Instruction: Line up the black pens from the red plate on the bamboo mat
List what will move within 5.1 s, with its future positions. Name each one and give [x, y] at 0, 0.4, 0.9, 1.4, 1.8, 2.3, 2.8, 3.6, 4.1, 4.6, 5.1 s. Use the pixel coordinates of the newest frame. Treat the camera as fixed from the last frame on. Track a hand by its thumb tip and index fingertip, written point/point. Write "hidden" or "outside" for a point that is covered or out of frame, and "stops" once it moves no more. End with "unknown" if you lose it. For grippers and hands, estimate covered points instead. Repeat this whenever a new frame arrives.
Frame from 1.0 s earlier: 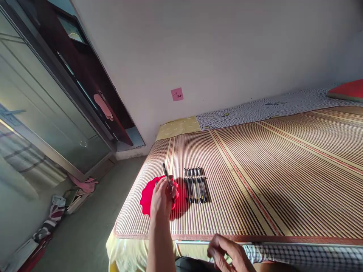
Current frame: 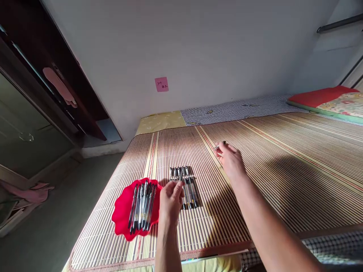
black pen barrel: [180, 186] [168, 180] [166, 179] [167, 178] [168, 179] [173, 181] [188, 185] [195, 185] [201, 188] [203, 190] [203, 198]
black pen cap: [220, 145] [199, 156] [195, 170] stops
left hand: [184, 180]/[184, 186] [171, 176]/[172, 177] [170, 176]/[170, 179] [172, 176]/[171, 178] [172, 176]/[172, 178] [177, 177]/[175, 180] [194, 181]/[192, 182] [203, 183]/[197, 189] [203, 183]/[203, 195] [206, 185]/[202, 191] [206, 186]/[207, 198]
right hand: [219, 140]/[217, 146] [196, 157]/[198, 155] [196, 168]/[192, 167] [197, 176]/[189, 169] [195, 177]/[188, 170] [195, 169]/[189, 162] [194, 170]/[194, 173] [201, 172]/[201, 176] [203, 173]/[201, 176] [205, 175]/[201, 177] [211, 170]/[207, 170]

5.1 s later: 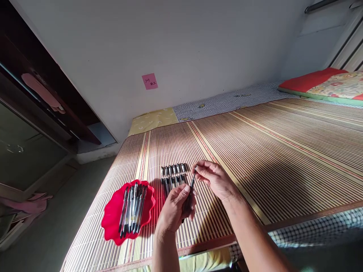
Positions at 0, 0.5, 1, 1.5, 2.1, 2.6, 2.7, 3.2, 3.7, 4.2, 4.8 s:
black pen barrel: [189, 196] [182, 188] [180, 188] [169, 192] [178, 189] [188, 188] [189, 189] stops
thin pen ink refill: [193, 181] [193, 176] [196, 181] [201, 194] [192, 188] [194, 188] [194, 188] [194, 190] hidden hidden hidden
left hand: [191, 184]/[194, 195] [186, 181]/[186, 188] [181, 177]/[188, 181] [171, 180]/[172, 179] [181, 188]/[186, 186] [184, 195]/[195, 189] [185, 196]/[195, 190] [188, 197]/[196, 191] [189, 196]/[193, 187] [191, 197]/[194, 188] [193, 198]/[196, 192]
right hand: [195, 167]/[193, 168] [201, 160]/[199, 159] [190, 164]/[190, 167] [192, 172]/[195, 175] [190, 175]/[190, 176] [194, 182]/[192, 180] [194, 181]/[191, 179] [190, 179]/[187, 175] stops

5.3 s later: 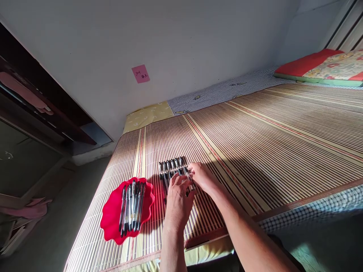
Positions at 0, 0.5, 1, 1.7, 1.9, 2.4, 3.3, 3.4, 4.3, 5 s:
left hand: [191, 190]/[195, 185] [183, 184]/[186, 180] [179, 182]/[183, 178] [184, 185]/[190, 173] [176, 183]/[181, 174] [166, 180]/[171, 175] [151, 183]/[156, 176] stops

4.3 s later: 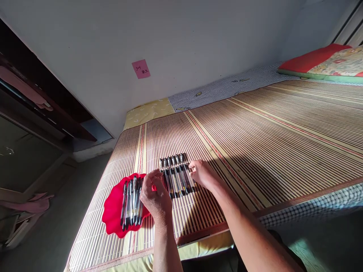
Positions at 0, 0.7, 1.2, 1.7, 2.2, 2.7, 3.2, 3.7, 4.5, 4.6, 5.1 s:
left hand: [153, 178]/[158, 171] [154, 178]/[159, 171] [151, 177]/[156, 170] [149, 178]/[154, 170] [150, 177]/[155, 170] [149, 178]/[154, 170] [148, 179]/[153, 170] [147, 179]/[151, 171] [121, 186]/[131, 181] [105, 194]/[117, 187] [100, 198]/[111, 189]
right hand: [191, 173]/[188, 167] [190, 173]/[187, 169] [187, 155]/[187, 155] [181, 160]/[182, 156] [183, 159]/[182, 155] [181, 154]/[178, 150] [179, 159]/[174, 157] [167, 160]/[163, 158] [128, 182]/[131, 178] [130, 183]/[132, 181] [131, 180]/[132, 180]

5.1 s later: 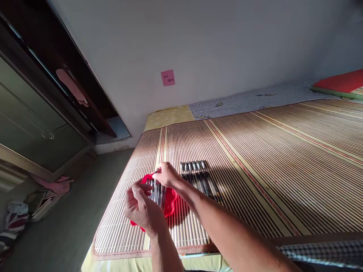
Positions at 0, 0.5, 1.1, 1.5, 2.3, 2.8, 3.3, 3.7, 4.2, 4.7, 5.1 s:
black pen barrel: [158, 192] [198, 176] [196, 175] [194, 174] [190, 175] [192, 174] [198, 176] [201, 174] [208, 176] [209, 176] [212, 178]
black pen cap: [157, 178] [203, 160] [233, 149] [209, 158] [207, 163] [207, 163] hidden hidden hidden hidden hidden
left hand: [136, 187]/[144, 180] [201, 173]/[202, 177] [199, 170]/[198, 177] [196, 169]/[196, 176] [193, 170]/[194, 174] [196, 170]/[194, 176] [203, 173]/[199, 173] [205, 174]/[205, 175] [213, 173]/[206, 181] [216, 173]/[207, 180] [215, 173]/[210, 181]
right hand: [156, 177]/[156, 176] [198, 156]/[201, 161] [230, 145]/[230, 149] [206, 159]/[208, 160] [211, 170]/[204, 163] [209, 169]/[203, 160] [201, 161]/[200, 166] [206, 162]/[207, 167] [210, 163]/[206, 167] [208, 163]/[208, 168] [212, 163]/[207, 169]

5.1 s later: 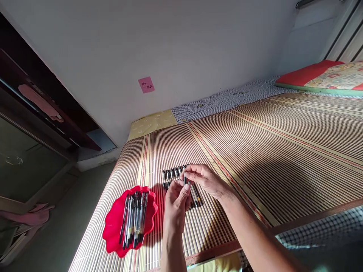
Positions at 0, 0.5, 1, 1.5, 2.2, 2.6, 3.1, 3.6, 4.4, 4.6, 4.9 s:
black pen barrel: [185, 188] [187, 204] [186, 205] [176, 192] [175, 191] [174, 190] [174, 186] [174, 188] [180, 192] [196, 192] [198, 192]
thin pen ink refill: hidden [186, 182] [203, 168] [187, 177] [185, 174] [185, 171] [186, 192] [197, 186] [202, 191] stops
left hand: [188, 183]/[186, 190] [191, 185]/[190, 192] [194, 195]/[196, 204] [187, 185]/[186, 191] [185, 184]/[185, 192] [184, 183]/[185, 189] [173, 181]/[180, 182] [176, 182]/[176, 175] [182, 186]/[183, 184] [195, 196]/[199, 189] [201, 204]/[204, 191]
right hand: [182, 174]/[181, 179] [184, 177]/[182, 177] [207, 152]/[208, 152] [192, 159]/[191, 160] [184, 160]/[186, 165] [187, 159]/[183, 159] [177, 175]/[181, 179] [191, 169]/[194, 172] [200, 176]/[199, 177] [200, 179]/[199, 177] [201, 179]/[197, 177]

